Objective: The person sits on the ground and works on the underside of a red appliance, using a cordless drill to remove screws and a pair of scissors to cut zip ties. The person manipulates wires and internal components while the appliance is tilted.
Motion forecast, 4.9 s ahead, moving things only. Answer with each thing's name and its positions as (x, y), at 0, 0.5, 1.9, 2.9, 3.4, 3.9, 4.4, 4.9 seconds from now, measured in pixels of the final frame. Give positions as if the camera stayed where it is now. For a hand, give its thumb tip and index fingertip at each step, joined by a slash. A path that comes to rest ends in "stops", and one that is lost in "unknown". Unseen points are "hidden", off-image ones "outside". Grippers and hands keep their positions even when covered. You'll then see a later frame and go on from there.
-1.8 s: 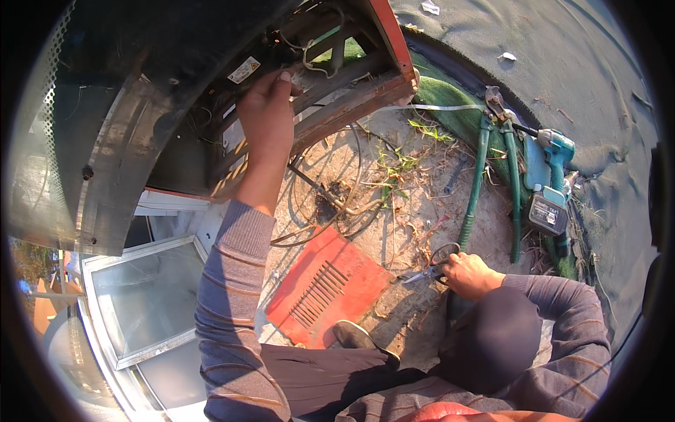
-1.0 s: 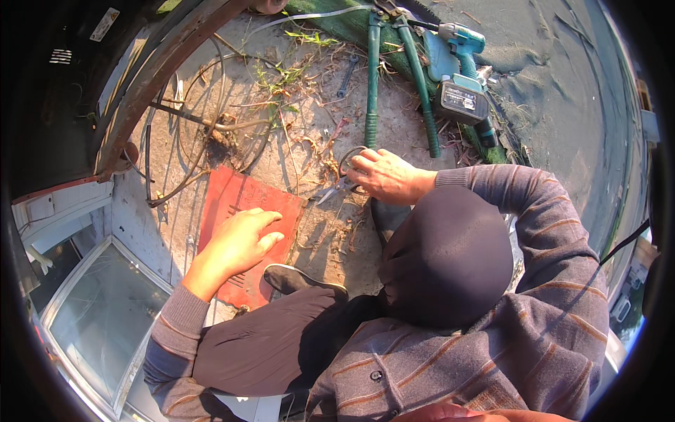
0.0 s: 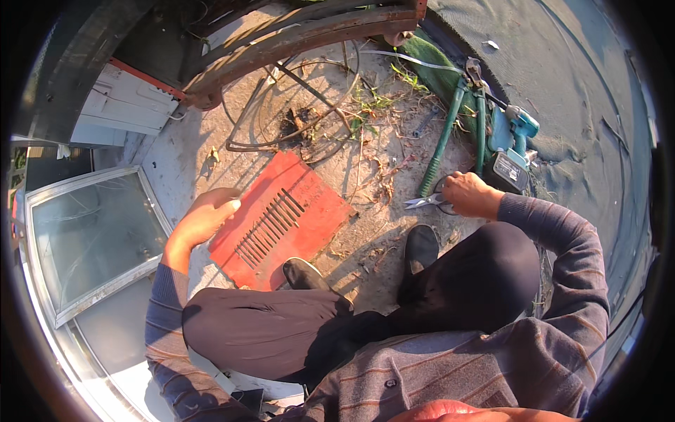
small dark wrench: (424, 124) (429, 131) (363, 215) (330, 229) stops
left hand: (244, 205)/(244, 196) (221, 217)/(228, 212) (218, 297)/(204, 302) (211, 313)/(221, 318) (208, 308)/(211, 314) (206, 310)/(203, 317) (189, 196)/(188, 186) outside
right hand: (456, 207)/(456, 197) (439, 125)/(436, 123) (388, 199)/(388, 194) (370, 198)/(370, 192) (373, 203)/(371, 196) (379, 197)/(379, 192) (377, 195)/(375, 190) (366, 186)/(363, 181)

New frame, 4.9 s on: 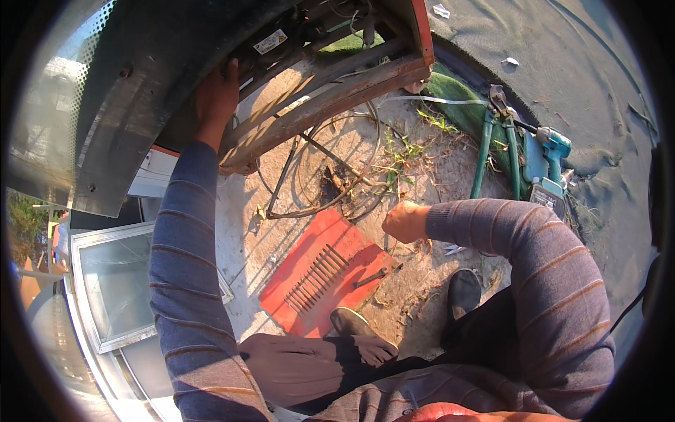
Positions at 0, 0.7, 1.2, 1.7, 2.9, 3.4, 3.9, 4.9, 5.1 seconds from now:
left hand: (235, 62)/(223, 58) (232, 64)/(228, 66) (231, 61)/(227, 65) (234, 98)/(231, 92) (312, 194)/(310, 187) (314, 125)/(310, 119) (351, 22)/(341, 20) outside outside
right hand: (402, 234)/(398, 229) (397, 229)/(395, 225) (400, 205)/(399, 204) (412, 191)/(411, 191) (400, 190)/(400, 189) (401, 183)/(400, 182) (397, 181)/(396, 180) (397, 188)/(396, 186) (401, 191)/(400, 188)

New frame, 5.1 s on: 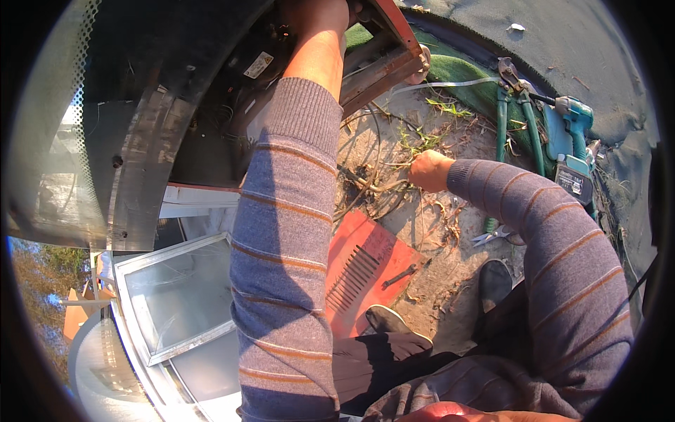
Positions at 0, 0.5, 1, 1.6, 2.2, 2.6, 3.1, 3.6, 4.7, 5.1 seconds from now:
left hand: outside (308, 92)/(307, 85) (296, 194)/(297, 185) (324, 192)/(326, 184) (349, 220)/(347, 213) (371, 225)/(370, 202) (428, 321)/(458, 300) (370, 297)/(384, 275) (359, 281)/(357, 250) (354, 284)/(352, 253)
right hand: (425, 184)/(423, 180) (419, 181)/(417, 179) (415, 160)/(415, 160) (420, 165)/(419, 164) (415, 161)/(414, 161) (419, 164)/(418, 163) (416, 167)/(414, 166) (417, 172)/(417, 170) (424, 169)/(421, 168) (429, 168)/(427, 167)

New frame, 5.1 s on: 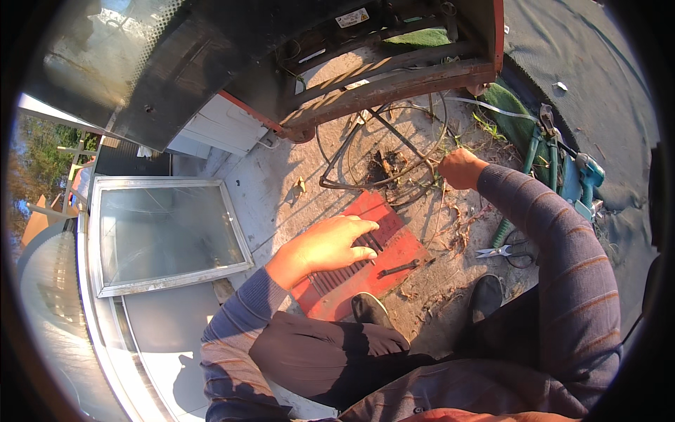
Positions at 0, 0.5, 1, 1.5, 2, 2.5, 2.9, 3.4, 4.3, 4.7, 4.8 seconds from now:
small dark wrench: (398, 269) (398, 269) (398, 269) (397, 268) (391, 272) (285, 267) (312, 289) (432, 253) (357, 248) (326, 240) (326, 238)
left hand: (372, 257)/(375, 226) (362, 259)/(365, 230) (362, 258)/(365, 228) (380, 277)/(373, 268) (378, 279)/(374, 273) (301, 278)/(302, 278) (317, 288)/(318, 293) (422, 268)/(413, 260) (357, 256)/(358, 249) (352, 253)/(352, 246) (351, 249)/(350, 243)
right hand: (453, 176)/(451, 174) (457, 179)/(455, 176) (458, 176)/(455, 174) (459, 174)/(454, 170) (461, 299)/(464, 293) (466, 256)/(468, 253) (457, 294)/(459, 289) (478, 285)/(480, 281) (578, 250)/(588, 238) (582, 246)/(589, 242) (592, 231)/(596, 228)

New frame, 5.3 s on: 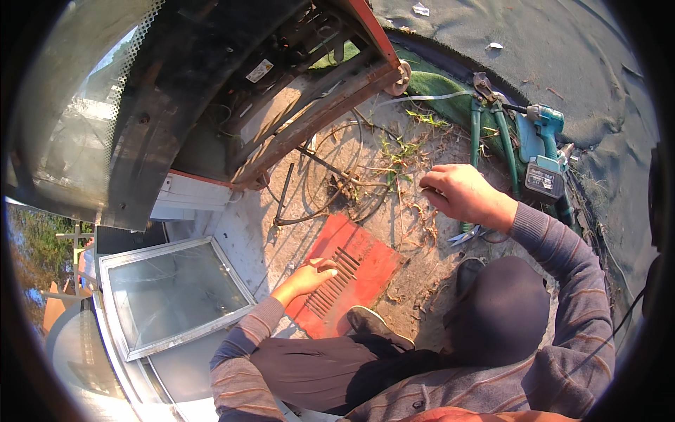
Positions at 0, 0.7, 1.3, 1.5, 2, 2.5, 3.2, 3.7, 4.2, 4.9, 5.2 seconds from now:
left hand: (334, 273)/(334, 267) (350, 269)/(351, 260) (353, 281)/(353, 274) (353, 279)/(353, 273) (354, 280)/(352, 273) (352, 281)/(354, 274) (301, 239)/(301, 240) (259, 195)/(264, 192) (247, 94)/(229, 81) (252, 84)/(236, 74) (253, 84)/(230, 70)
right hand: (431, 196)/(433, 189) (332, 281)/(334, 277) (416, 262)/(415, 259) (401, 254)/(399, 248) (406, 258)/(403, 250) (405, 254)/(401, 250) (313, 124)/(308, 97) (290, 35)/(297, 14) (311, 30)/(309, 13) (308, 33)/(302, 19) (307, 35)/(300, 22)

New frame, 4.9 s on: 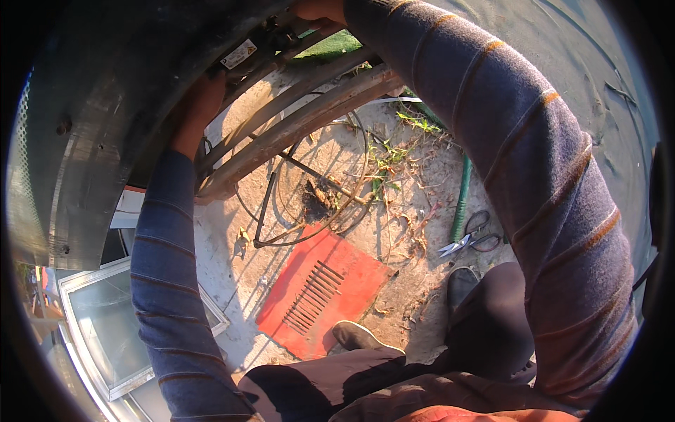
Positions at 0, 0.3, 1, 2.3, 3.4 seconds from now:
left hand: (222, 73)/(204, 59) (224, 71)/(198, 54) (232, 75)/(208, 66) (229, 74)/(204, 58) (353, 345)/(345, 287)
right hand: (297, 16)/outside (295, 18)/(289, 2) (301, 25)/(291, 12) (282, 29)/(288, 22) (442, 365)/(444, 356)

